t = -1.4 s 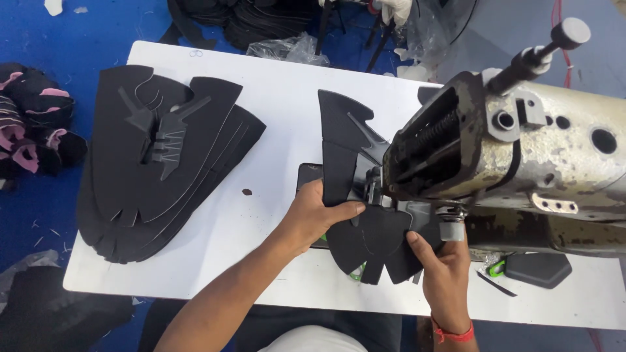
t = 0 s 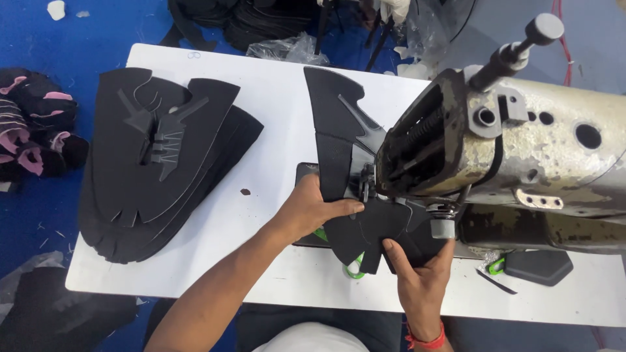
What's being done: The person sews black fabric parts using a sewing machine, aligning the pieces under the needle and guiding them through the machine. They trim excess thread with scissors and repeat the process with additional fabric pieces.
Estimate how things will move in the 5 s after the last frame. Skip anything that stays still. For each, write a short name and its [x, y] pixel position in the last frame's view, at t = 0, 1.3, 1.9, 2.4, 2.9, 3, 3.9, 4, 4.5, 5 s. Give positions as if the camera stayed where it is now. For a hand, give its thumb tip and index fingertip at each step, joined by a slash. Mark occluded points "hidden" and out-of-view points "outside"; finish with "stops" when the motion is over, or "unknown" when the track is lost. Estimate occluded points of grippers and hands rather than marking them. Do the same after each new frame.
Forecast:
black shoe upper with gray overlays: [360, 181] [342, 189] [339, 186] [361, 174] [363, 178] [364, 182] [368, 182] [366, 179] [352, 162] [327, 157]
left hand: [361, 209]/[353, 201] [366, 221]/[361, 215] [364, 213]/[358, 209] [354, 202]/[353, 173] [369, 211]/[368, 172] [370, 211]/[369, 173] [370, 212]/[370, 165] [368, 210]/[372, 161] [349, 196]/[352, 154] [336, 242]/[318, 196]
right hand: [388, 243]/[418, 223] [444, 214]/[441, 212] [443, 207]/[442, 205] [403, 246]/[403, 232] [412, 240]/[418, 220] [411, 240]/[426, 219] [401, 244]/[410, 221] [399, 244]/[410, 220] [427, 213]/[425, 216] [377, 292]/[371, 285]

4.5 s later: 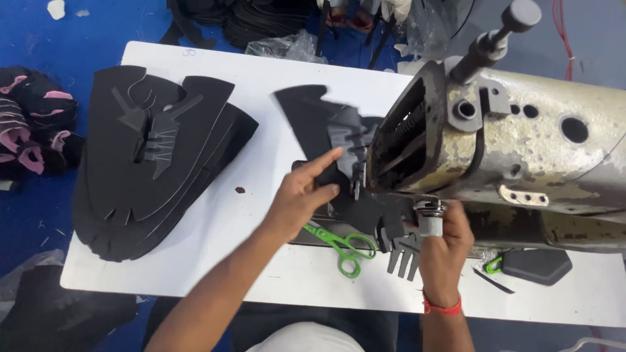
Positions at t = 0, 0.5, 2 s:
black shoe upper with gray overlays: [344, 161] [321, 158] [321, 158]
small gray pronged trim piece: [404, 257] [404, 257] [349, 272]
left hand: [339, 195]/[343, 153] [328, 241]/[310, 196] [341, 261]/[344, 271]
right hand: [419, 213]/[417, 215] [372, 294]/[366, 286] [380, 295]/[384, 285]

